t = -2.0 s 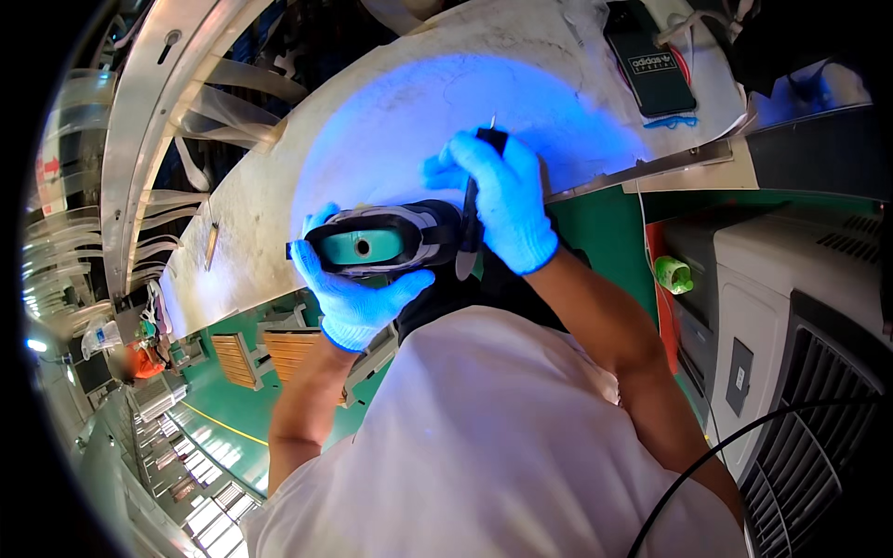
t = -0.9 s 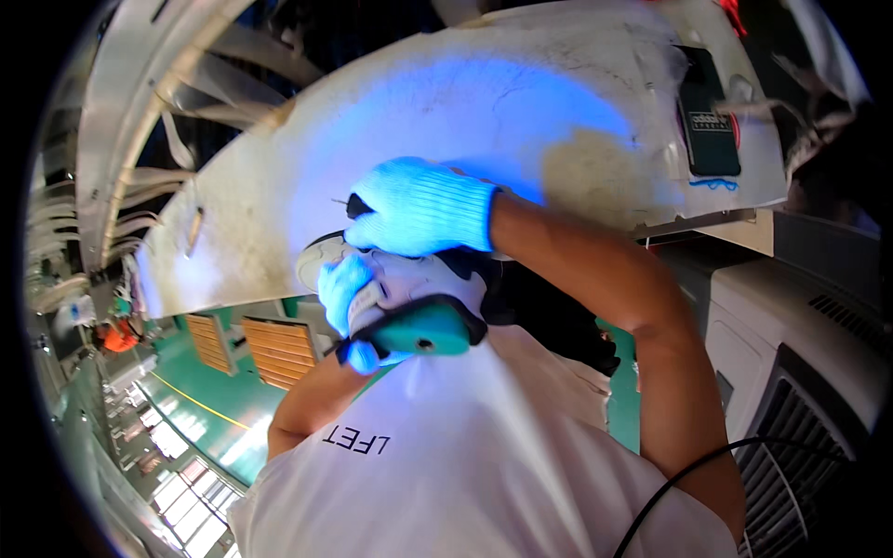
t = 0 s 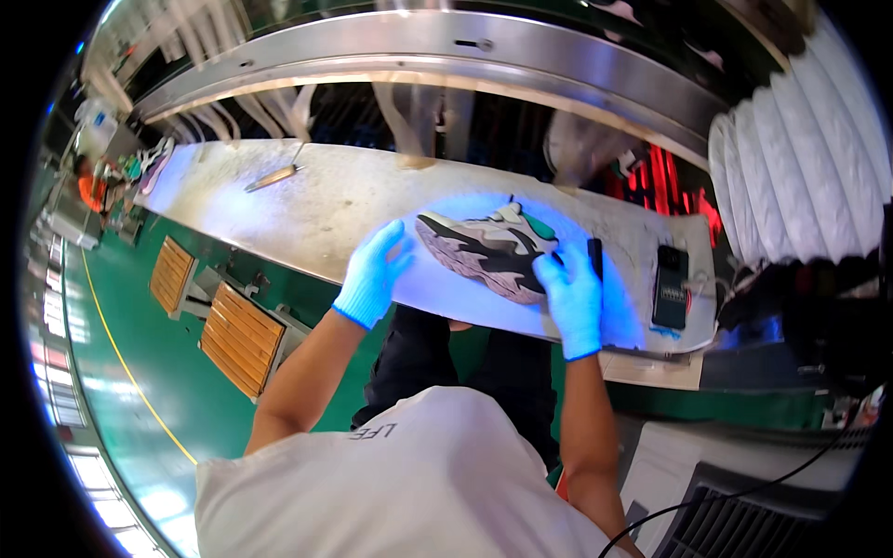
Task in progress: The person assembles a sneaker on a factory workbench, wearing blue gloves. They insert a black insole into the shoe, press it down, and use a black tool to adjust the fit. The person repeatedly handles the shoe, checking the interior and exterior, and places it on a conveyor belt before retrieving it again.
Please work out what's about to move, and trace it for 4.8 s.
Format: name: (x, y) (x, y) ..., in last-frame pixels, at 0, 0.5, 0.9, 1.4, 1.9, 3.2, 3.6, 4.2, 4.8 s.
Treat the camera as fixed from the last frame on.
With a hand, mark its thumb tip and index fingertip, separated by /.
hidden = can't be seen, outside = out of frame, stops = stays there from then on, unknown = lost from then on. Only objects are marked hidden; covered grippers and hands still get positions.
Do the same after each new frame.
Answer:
grey and black sneaker with sole: (488, 251) (480, 272) (484, 271) (492, 225) (487, 219) outside outside hidden hidden
black-handled tool: (596, 261) (596, 261) (596, 261) (594, 258) (553, 274) (578, 263) (588, 290) stops
left hand: (399, 222)/(396, 211) (461, 243)/(452, 176) (461, 213)/(461, 184) (458, 277)/(463, 205) (464, 253)/(456, 194) unknown
right hand: (536, 264)/(562, 245) (511, 305)/(514, 268) (483, 324)/(516, 269) (574, 269)/(610, 250) (527, 280)/(539, 282) (529, 296)/(561, 266) (491, 283)/(504, 257) (492, 292)/(504, 272) (495, 305)/(501, 291)

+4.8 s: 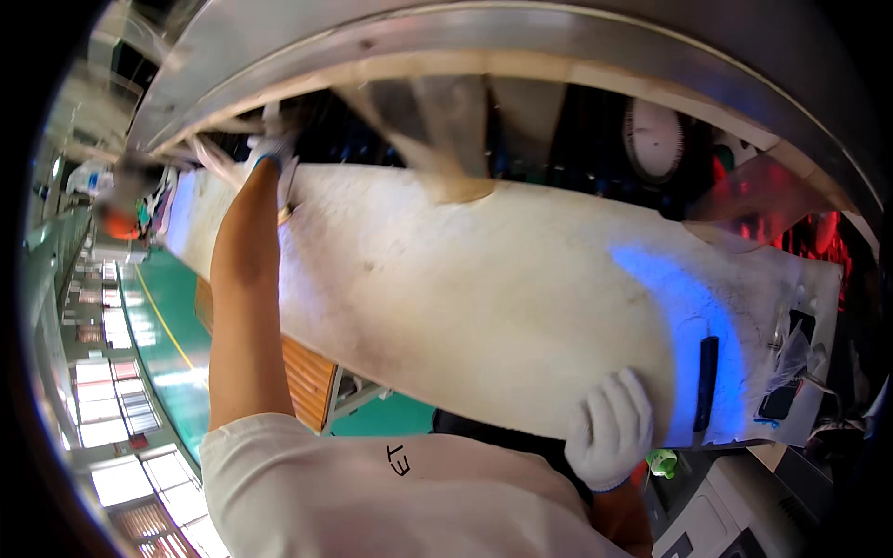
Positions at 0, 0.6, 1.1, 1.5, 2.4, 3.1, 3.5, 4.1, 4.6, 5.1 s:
grey sneaker upper on green last: hidden hidden (334, 171) (506, 341) (508, 348) (528, 377) (516, 400) (584, 433) (617, 457) (602, 498)
black shoe sole: hidden hidden hidden hidden outside (612, 359) (610, 388) (615, 548) (613, 517) (582, 549)
left hand: (302, 127)/(276, 116) (390, 70)/(375, 60) (289, 165)/(317, 154) (395, 229)/(411, 218) (620, 196)/(633, 181) (550, 413)/(494, 325) (505, 494)/(493, 448) (573, 499)/(606, 445) (593, 500)/(595, 525) outside/(555, 548)
right hand: (586, 406)/(596, 392) (575, 411)/(583, 400) (566, 395)/(583, 385) (529, 405)/(578, 343) (595, 403)/(630, 336) (639, 355)/(662, 332) (588, 478)/(647, 431) (595, 551)/(622, 553) (622, 530)/(655, 515) (573, 549)/(610, 546)

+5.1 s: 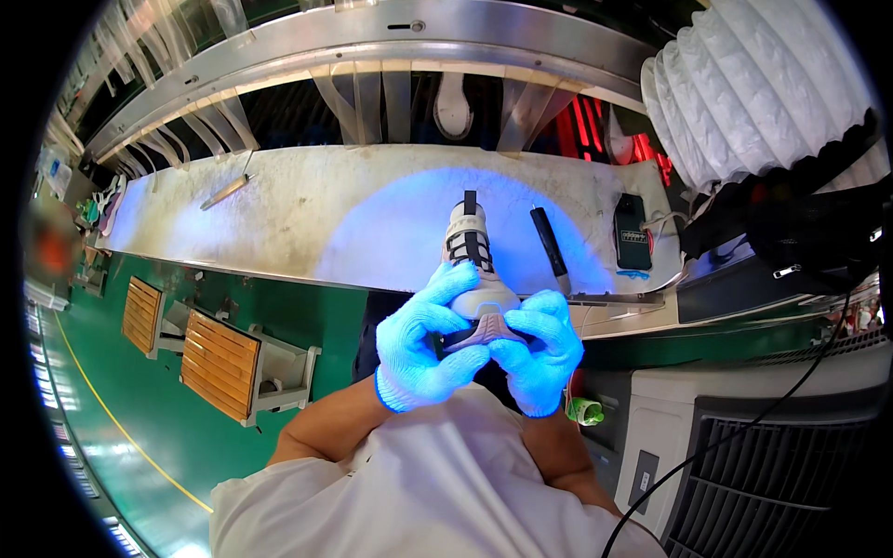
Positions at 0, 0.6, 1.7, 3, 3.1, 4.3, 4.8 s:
grey sneaker upper on green last: (474, 268) (473, 265) (465, 258) (434, 245) (434, 244) (423, 230) (416, 234)
black shoe sole: (486, 332) (487, 326) (462, 333) (417, 295) (416, 294) (400, 272) (375, 271)
left hand: (486, 350)/(459, 328) (491, 337)/(457, 333) (455, 351)/(461, 293) (402, 282)/(399, 247) (401, 281)/(398, 246) (384, 275)/(393, 231) (414, 260)/(379, 241)
right hand: (480, 346)/(506, 317) (485, 333)/(507, 320) (432, 333)/(492, 266) (407, 319)/(452, 268) (408, 314)/(453, 265) (405, 289)/(450, 241) (388, 286)/(426, 237)

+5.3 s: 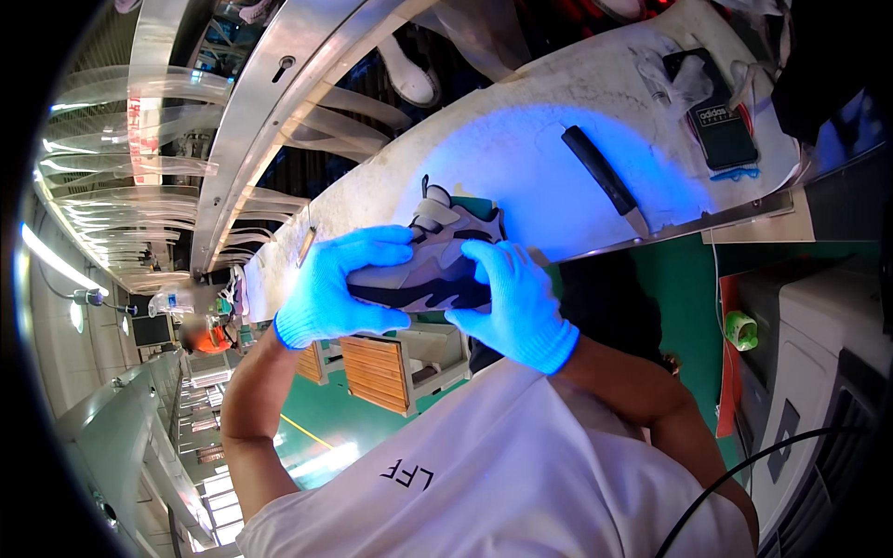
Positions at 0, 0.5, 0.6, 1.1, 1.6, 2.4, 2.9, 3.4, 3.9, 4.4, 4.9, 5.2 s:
grey sneaker upper on green last: (440, 251) (436, 250) (432, 246) (444, 239) (467, 251) (496, 263) (412, 308) (473, 297) (486, 288) (464, 285) (475, 287) (491, 265)
black shoe sole: (430, 294) (427, 293) (430, 289) (430, 297) (450, 296) (513, 316) (411, 380) (482, 415) (507, 393) (484, 387) (477, 367) (488, 348)
left hand: (403, 332)/(407, 258) (392, 329)/(402, 258) (396, 315)/(401, 244) (451, 277)/(405, 247) (433, 339)/(429, 252) (543, 344)/(513, 314) (441, 396)/(412, 378) (468, 414)/(455, 393) (520, 405)/(487, 365) (508, 413)/(484, 361) (499, 379)/(471, 354) (497, 373)/(473, 317)
right hand: (454, 314)/(460, 253) (450, 306)/(462, 245) (448, 306)/(458, 245) (439, 305)/(447, 247) (493, 326)/(516, 246) (461, 366)/(484, 234) (393, 410)/(403, 336) (475, 427)/(469, 372) (518, 408)/(502, 370) (477, 405)/(462, 361) (474, 399)/(443, 318) (499, 394)/(468, 313)

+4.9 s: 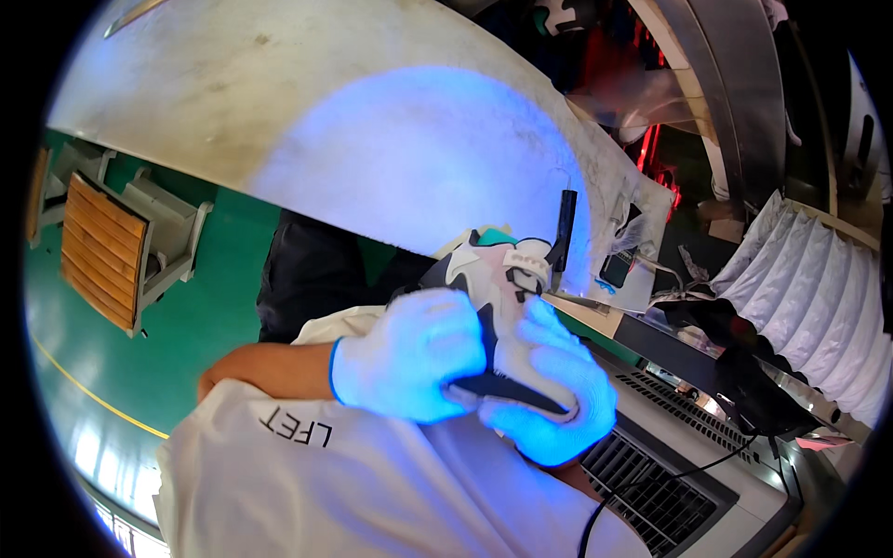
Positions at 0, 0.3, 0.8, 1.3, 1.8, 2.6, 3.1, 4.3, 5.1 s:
grey sneaker upper on green last: (500, 296) (523, 282) (487, 198) (488, 217) (480, 204) (502, 191) (570, 248) (546, 273) (560, 305)
black shoe sole: (500, 388) (526, 374) (502, 285) (480, 264) (464, 257) (543, 216) (610, 263) (577, 298) (587, 318)
left hand: (470, 389)/(464, 365) (506, 391)/(516, 339) (484, 292)/(507, 250) (443, 273)/(453, 239) (449, 275)/(477, 223) (493, 271)/(556, 186) (520, 282)/(574, 192) (497, 305)/(566, 222) (520, 309)/(577, 249)
right hand: (471, 416)/(533, 348) (499, 410)/(562, 352) (479, 302)/(516, 247) (483, 292)/(509, 236) (486, 264)/(503, 206) (554, 171)/(518, 138) (586, 334)/(619, 200) (531, 391)/(592, 242) (562, 391)/(611, 266)

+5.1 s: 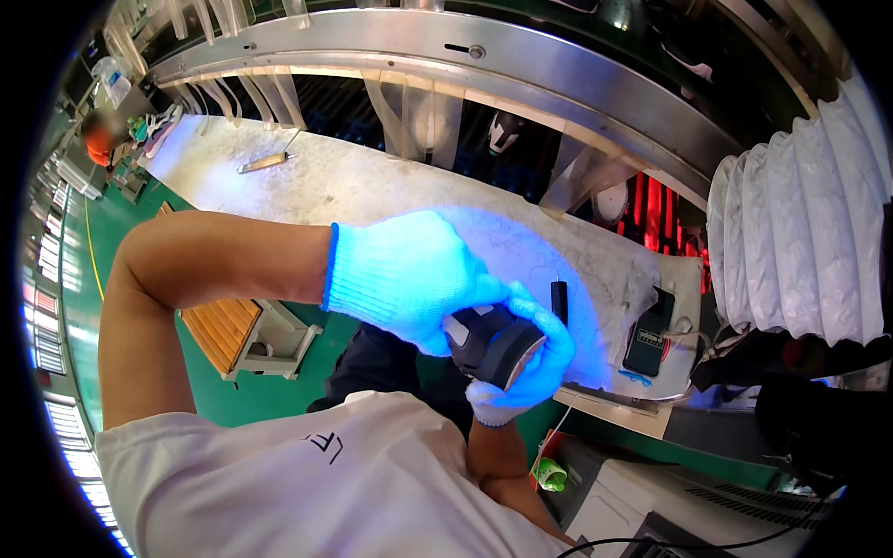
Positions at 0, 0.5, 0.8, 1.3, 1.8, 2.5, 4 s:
black-handled tool: (560, 304) (560, 304) (560, 304) (560, 304) (560, 304) (554, 307) (462, 321)
grey sneaker upper on green last: (472, 335) (491, 350) (498, 360) (452, 369) (461, 362) (407, 330) (384, 299)
black shoe sole: (511, 354) (528, 368) (531, 373) (495, 395) (498, 384) (407, 377) (375, 342)
left hand: (441, 339)/(496, 297) (462, 345)/(499, 308) (469, 354)/(486, 326) (443, 412)/(462, 379) (448, 411)/(471, 389) (396, 397)/(374, 294) (371, 367)/(375, 275)
right hand: (462, 405)/(535, 307) (552, 382)/(546, 309) (541, 383)/(555, 316) (507, 434)/(547, 346) (515, 432)/(530, 385) (543, 305)/(585, 283) (484, 281)/(463, 310)

